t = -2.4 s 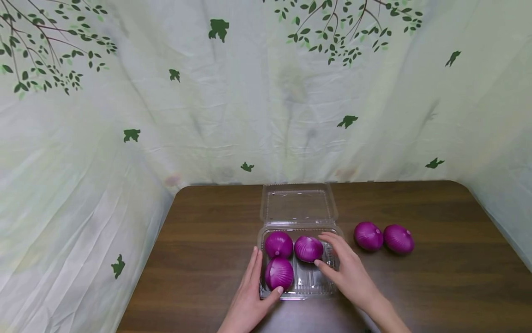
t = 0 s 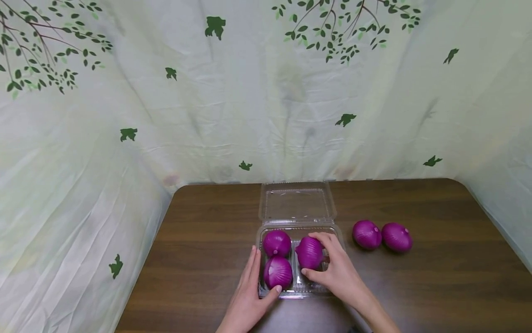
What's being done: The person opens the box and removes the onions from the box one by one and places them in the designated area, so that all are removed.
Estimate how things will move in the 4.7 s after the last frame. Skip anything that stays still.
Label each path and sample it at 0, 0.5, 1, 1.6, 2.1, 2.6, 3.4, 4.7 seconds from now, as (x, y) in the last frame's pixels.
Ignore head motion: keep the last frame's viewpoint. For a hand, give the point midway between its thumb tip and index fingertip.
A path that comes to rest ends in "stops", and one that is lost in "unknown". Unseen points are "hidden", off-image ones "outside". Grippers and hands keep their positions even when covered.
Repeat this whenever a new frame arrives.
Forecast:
purple onion: (310, 253) (316, 257) (327, 259) (345, 257) (362, 252) (382, 246) (419, 238) (430, 236)
right hand: (298, 253) (306, 258) (317, 261) (334, 257) (351, 251) (371, 244) (409, 234) (423, 234)

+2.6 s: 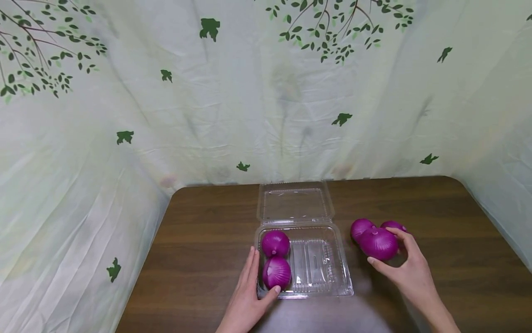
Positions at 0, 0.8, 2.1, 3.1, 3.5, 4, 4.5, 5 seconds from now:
purple onion: (379, 244) (416, 236) (427, 234) stops
right hand: (369, 243) (406, 233) (420, 232) (422, 236) (406, 236) (363, 244) (328, 259) (300, 269)

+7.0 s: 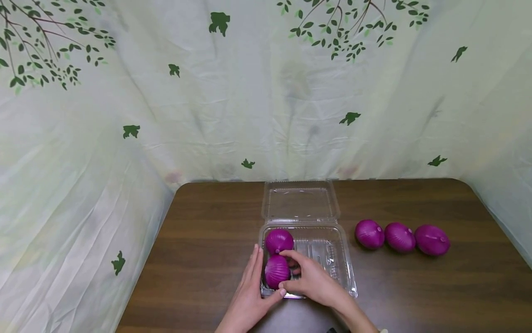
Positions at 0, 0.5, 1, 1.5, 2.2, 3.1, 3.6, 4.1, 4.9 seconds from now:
purple onion: (278, 272) (279, 271) (285, 271) (293, 270) (311, 261) (349, 256) (367, 259) (377, 264) (377, 262)
right hand: (270, 268) (271, 271) (276, 270) (282, 269) (299, 261) (337, 253) (356, 256) (366, 262) (369, 261)

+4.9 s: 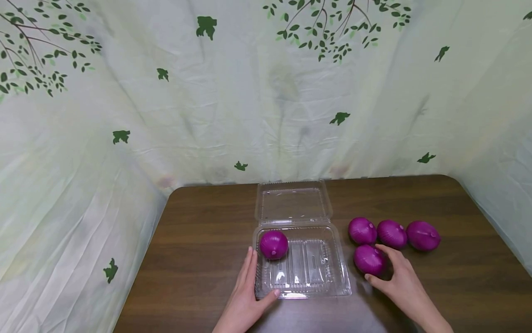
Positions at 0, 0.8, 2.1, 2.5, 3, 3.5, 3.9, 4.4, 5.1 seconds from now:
purple onion: (274, 245) (274, 245) (274, 245) (273, 245) (274, 250) (274, 253) (273, 256) (274, 257) (278, 254)
right hand: (362, 259) (340, 252) (275, 251) (267, 248) (262, 251) (263, 254) (262, 254) (263, 257) (267, 254)

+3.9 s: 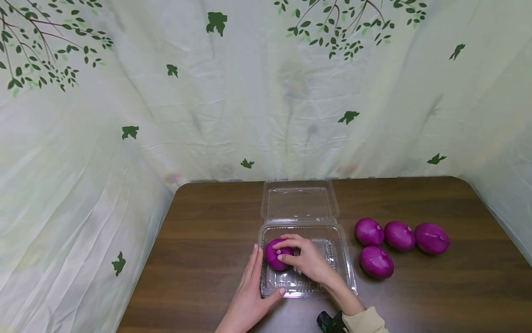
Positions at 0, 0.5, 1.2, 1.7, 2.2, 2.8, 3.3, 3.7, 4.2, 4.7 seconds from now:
purple onion: (279, 254) (279, 255) (284, 253) (298, 252) (316, 255) (339, 250) (359, 250) (377, 252) (406, 251) (418, 260)
right hand: (268, 252) (269, 255) (273, 252) (288, 251) (307, 254) (332, 252) (353, 252) (371, 252) (401, 249) (412, 252)

